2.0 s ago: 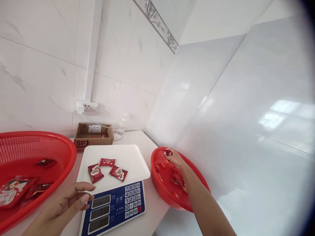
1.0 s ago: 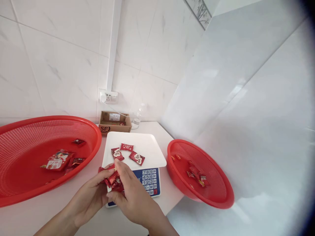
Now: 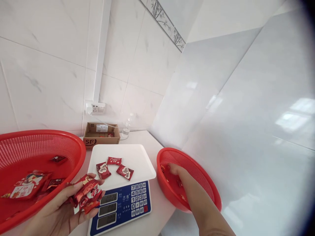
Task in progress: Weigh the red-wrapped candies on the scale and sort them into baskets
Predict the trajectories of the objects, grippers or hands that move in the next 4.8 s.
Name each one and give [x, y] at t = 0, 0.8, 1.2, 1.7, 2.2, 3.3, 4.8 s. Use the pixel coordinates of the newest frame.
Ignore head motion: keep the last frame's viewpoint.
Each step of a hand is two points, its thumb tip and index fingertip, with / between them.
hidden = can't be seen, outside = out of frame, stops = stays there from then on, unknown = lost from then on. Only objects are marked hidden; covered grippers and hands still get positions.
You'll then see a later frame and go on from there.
handful of red-wrapped candies: [88, 195] [85, 192] [82, 189] [91, 196] [85, 191] [87, 191] [91, 195]
red candy with gold print: hidden hidden hidden hidden [125, 166] [110, 170] [110, 170]
left hand: [86, 188]/[87, 175] [85, 181]/[88, 178] [80, 179]/[84, 176] [94, 186]/[95, 183] [85, 178]/[87, 177] [88, 184]/[88, 177] [97, 182]/[103, 178]
right hand: [168, 167]/[168, 166] [123, 178]/[116, 175] [125, 172]/[118, 170] [103, 189]/[101, 176] [126, 165]/[125, 163] [117, 184]/[114, 176] [137, 176]/[133, 175]

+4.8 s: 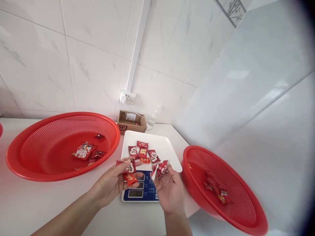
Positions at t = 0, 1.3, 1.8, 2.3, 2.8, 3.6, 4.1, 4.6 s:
handful of red-wrapped candies: [127, 169] [120, 158] [120, 158] [123, 161] [132, 172] [158, 157] [153, 159] [153, 159]
red-and-white wrapped candies: [160, 170] hidden hidden hidden [155, 193] [158, 169] [184, 194] [180, 195]
left hand: [133, 160]/[136, 158] [122, 152]/[126, 151] [123, 152]/[126, 151] [129, 157]/[130, 154] [138, 176]/[134, 168] [130, 159]/[131, 150] [108, 151]/[112, 148] [106, 152]/[109, 149]
right hand: [168, 164]/[162, 163] [150, 163]/[146, 158] [150, 156]/[149, 150] [150, 159]/[148, 157] [143, 174]/[139, 175] [155, 152]/[153, 155] [193, 181]/[186, 176] [187, 180]/[181, 177]

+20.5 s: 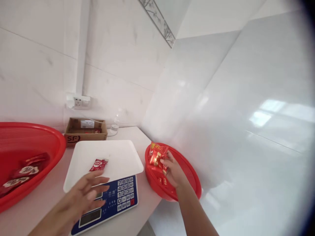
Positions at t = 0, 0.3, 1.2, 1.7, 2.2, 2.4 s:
bunch of shiny red-and-gold packets: [158, 156] [100, 196] [45, 168] [41, 168] [38, 169] [35, 169]
red candy with yellow edge: hidden hidden [109, 169] [108, 176] [111, 176] [111, 176]
left hand: [94, 183]/[100, 170] [103, 188]/[107, 173] [47, 160]/[51, 153] [41, 161]/[47, 152] [38, 162]/[44, 153] [38, 163]/[44, 153]
right hand: [160, 158]/[160, 149] [102, 202]/[104, 181] [110, 159]/[110, 154] [111, 162]/[104, 160] [112, 157]/[105, 153] [115, 158]/[113, 150]

